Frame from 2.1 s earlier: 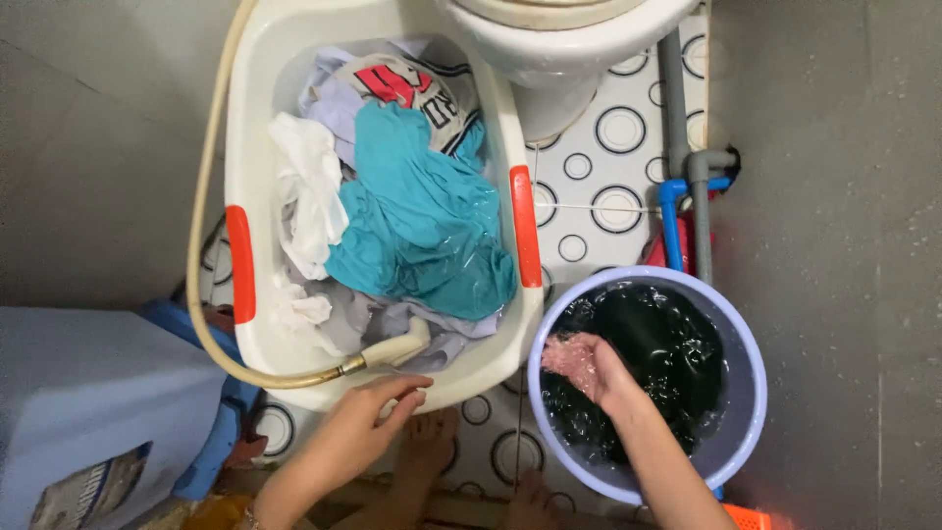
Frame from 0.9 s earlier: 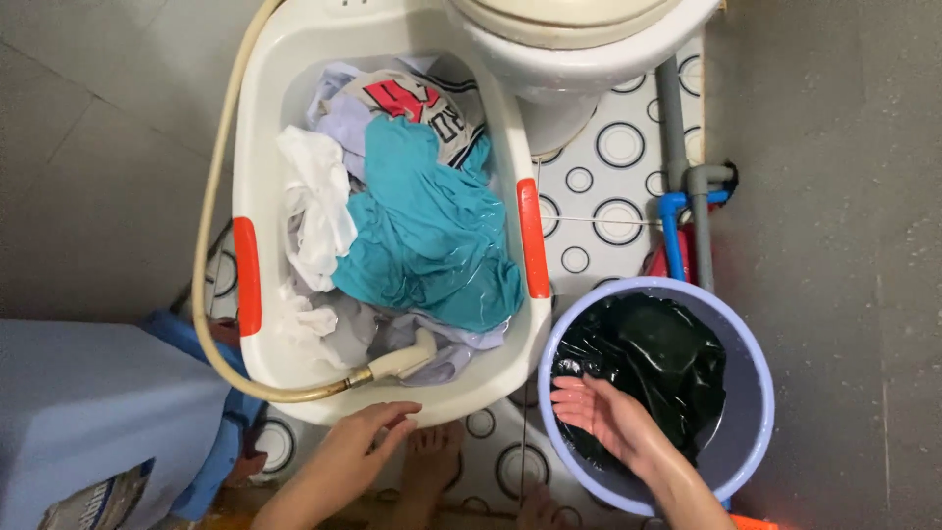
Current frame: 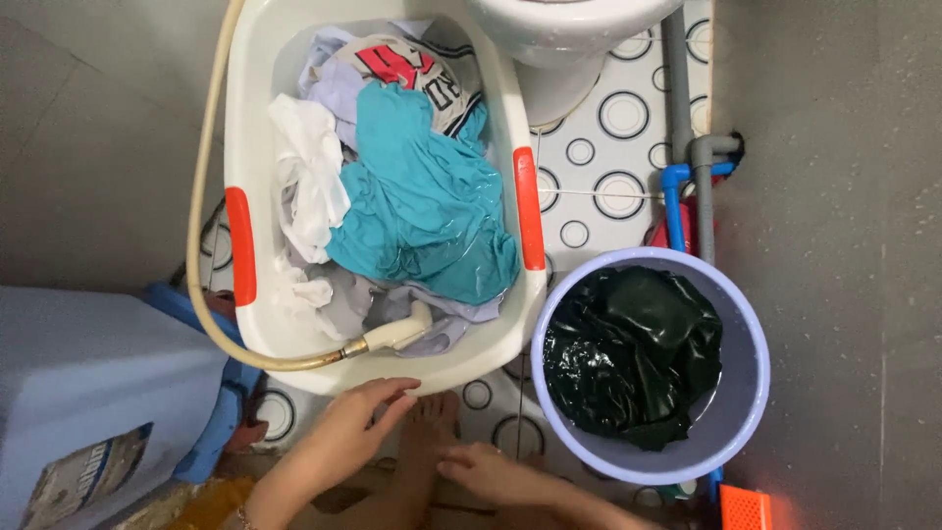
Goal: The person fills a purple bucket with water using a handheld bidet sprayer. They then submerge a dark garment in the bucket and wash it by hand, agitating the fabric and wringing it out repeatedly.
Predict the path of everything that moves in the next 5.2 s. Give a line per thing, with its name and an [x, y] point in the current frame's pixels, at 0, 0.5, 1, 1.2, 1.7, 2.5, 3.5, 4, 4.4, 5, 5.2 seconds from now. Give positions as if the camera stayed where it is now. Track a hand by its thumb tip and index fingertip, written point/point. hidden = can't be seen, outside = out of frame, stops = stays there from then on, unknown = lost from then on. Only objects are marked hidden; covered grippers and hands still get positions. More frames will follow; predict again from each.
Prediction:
dark green garment: [633, 353] [633, 353] [633, 353] [633, 353] [633, 353] [629, 343] [687, 425] [639, 368] [630, 346] [654, 379] [651, 350]
left hand: [409, 399]/[420, 386] [420, 394]/[430, 379] [426, 392]/[437, 380] [418, 400]/[428, 388] [401, 417]/[412, 401] [522, 410]/[500, 391] [643, 361]/[691, 339] [601, 363]/[602, 351] [600, 358]/[618, 332] [635, 341]/[617, 334] [628, 313]/[648, 338]
right hand: [440, 464]/[443, 473] [573, 357]/[550, 381] [579, 334]/[548, 361] [566, 343]/[548, 392] [460, 447]/[447, 434] [593, 366]/[616, 328] [756, 436]/[744, 393] [622, 401]/[654, 345] [619, 382]/[635, 365] [717, 353]/[705, 376] [661, 334]/[668, 360]

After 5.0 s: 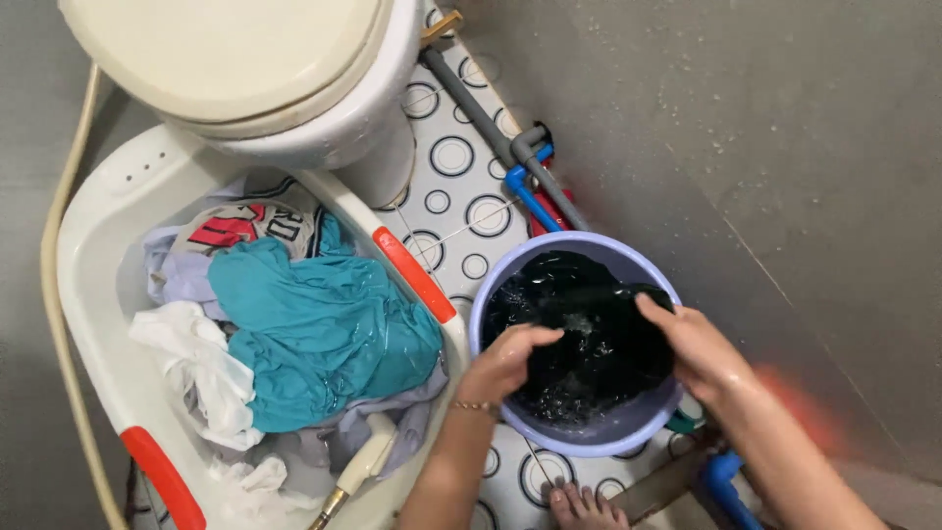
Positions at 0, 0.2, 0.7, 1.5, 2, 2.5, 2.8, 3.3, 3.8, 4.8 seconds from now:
dark green garment: [589, 346] [574, 324] [573, 321] [565, 326] [566, 327] [564, 330] [563, 324] [562, 329] [568, 337] [588, 339]
left hand: [558, 324]/[549, 326] [539, 305]/[573, 313] [536, 321]/[565, 320] [532, 326]/[552, 326] [532, 315]/[556, 325] [519, 329]/[543, 329] [520, 324]/[544, 332] [512, 313]/[535, 332] [542, 294]/[568, 314] [539, 269]/[552, 269]
right hand: [614, 294]/[627, 315] [569, 307]/[596, 321] [562, 291]/[584, 301] [549, 308]/[564, 304] [533, 305]/[544, 294] [540, 323]/[549, 321] [540, 318]/[546, 318] [544, 324]/[556, 332] [590, 301]/[587, 296] [658, 260]/[628, 275]

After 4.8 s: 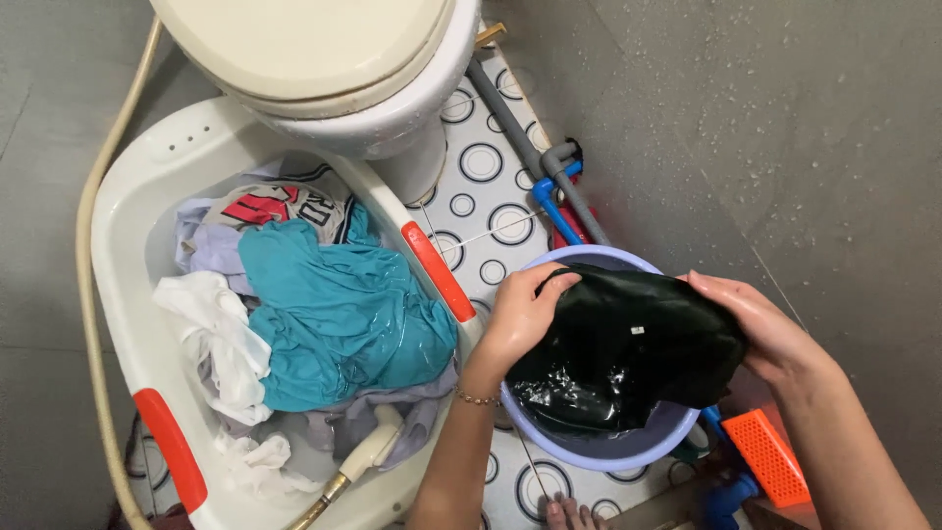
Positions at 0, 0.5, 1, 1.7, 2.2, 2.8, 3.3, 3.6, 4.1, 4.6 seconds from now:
dark green garment: [618, 346] [615, 345] [603, 350] [584, 346] [591, 341] [605, 344] [590, 345] stops
left hand: [571, 275]/[581, 277] [573, 291]/[576, 305] [594, 343]/[592, 350] [510, 260]/[510, 287] [532, 279]/[524, 259] [576, 314]/[577, 289] [581, 340]/[587, 306] [585, 340]/[582, 335] [595, 326]/[583, 304] [570, 317]/[573, 306]
right hand: [688, 279]/[655, 292] [683, 270]/[652, 280] [678, 304]/[643, 271] [659, 354]/[668, 349] [668, 310]/[655, 291] [658, 324]/[642, 286] [602, 365]/[593, 310] [596, 361]/[595, 311] [612, 362]/[601, 309] [559, 322]/[580, 316]

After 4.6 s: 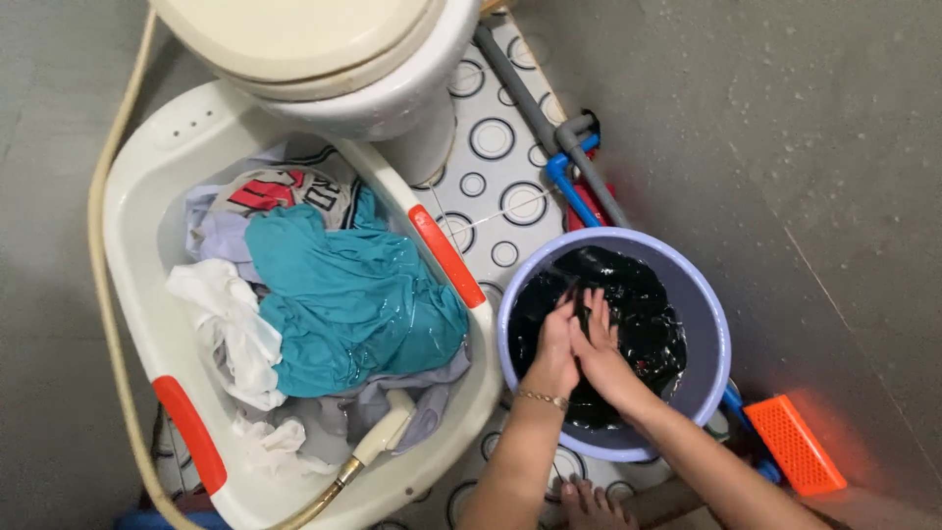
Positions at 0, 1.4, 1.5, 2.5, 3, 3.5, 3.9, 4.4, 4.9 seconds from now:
dark green garment: [601, 327] [597, 325] [592, 325] [591, 325] [588, 320] [599, 327] [634, 331] [604, 323] [584, 317]
left hand: [583, 298]/[587, 287] [570, 296]/[584, 300] [566, 290]/[583, 298] [552, 297]/[563, 298] [548, 298]/[559, 298] [613, 284]/[620, 288] [605, 357]/[585, 337] [603, 292]/[617, 286] [572, 301]/[596, 305]
right hand: [571, 303]/[594, 296] [586, 280]/[591, 285] [584, 286]/[591, 288] [560, 323]/[564, 303] [558, 313]/[563, 294] [627, 312]/[617, 303] [704, 311]/[711, 336] [632, 303]/[648, 281] [570, 311]/[593, 310]

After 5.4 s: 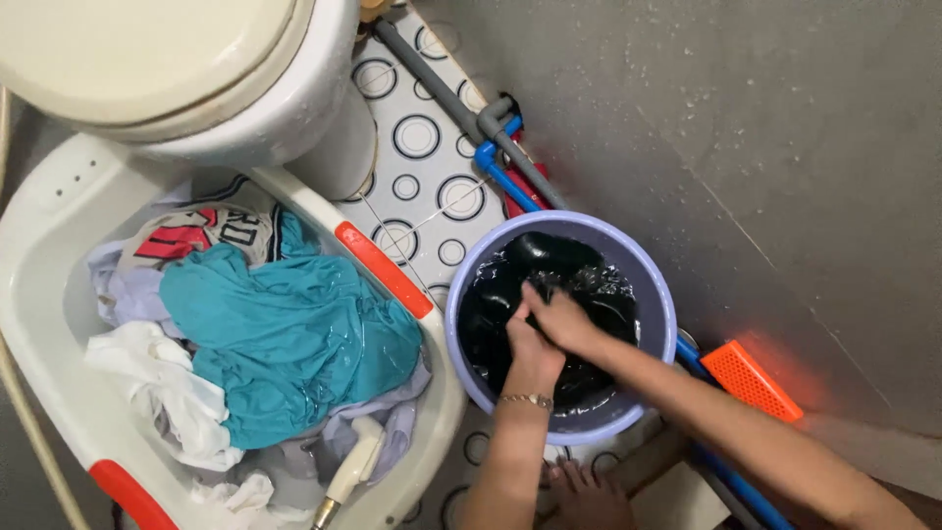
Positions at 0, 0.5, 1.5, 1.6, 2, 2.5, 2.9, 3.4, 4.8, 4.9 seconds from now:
right hand: [518, 286]/[525, 310] [523, 310]/[532, 332] [504, 290]/[511, 317] [504, 288]/[511, 315] [510, 280]/[513, 309] [516, 271]/[516, 302] [524, 265]/[519, 297] [530, 255]/[517, 288] [552, 244]/[542, 284] [546, 255]/[539, 288]

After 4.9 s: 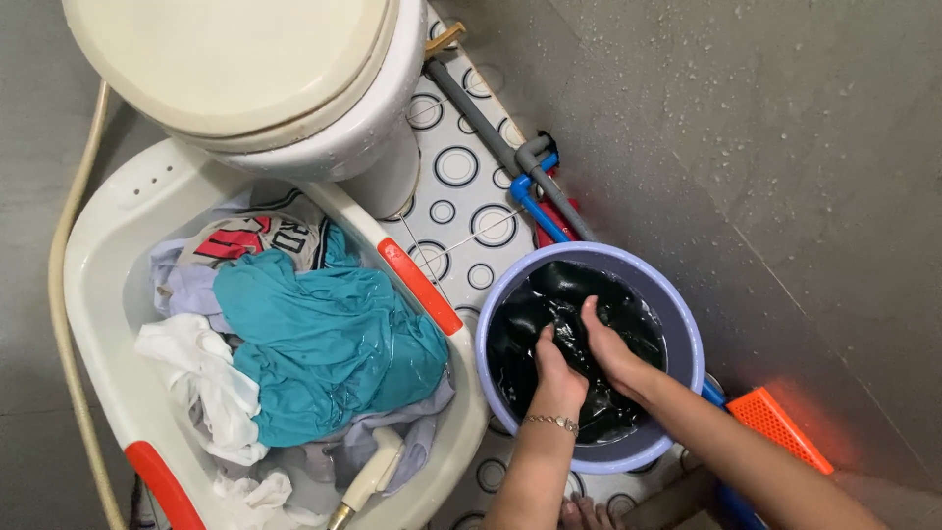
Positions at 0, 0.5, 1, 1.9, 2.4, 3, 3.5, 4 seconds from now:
dark green garment: [574, 339] [571, 335] [571, 335] [575, 341] [579, 351] [801, 270] [585, 356] [580, 354]
left hand: [554, 316]/[574, 320] [555, 319]/[573, 321] [555, 321]/[572, 321] [578, 316]/[589, 325] [570, 311]/[582, 325] [746, 83]/[783, 65] [569, 360]/[565, 326] [530, 394]/[548, 351]
right hand: [579, 282]/[567, 315] [554, 318]/[565, 331] [558, 320]/[569, 331] [558, 305]/[566, 321] [569, 393]/[603, 315] [881, 277]/[879, 240] [655, 412]/[598, 338] [603, 424]/[558, 336]

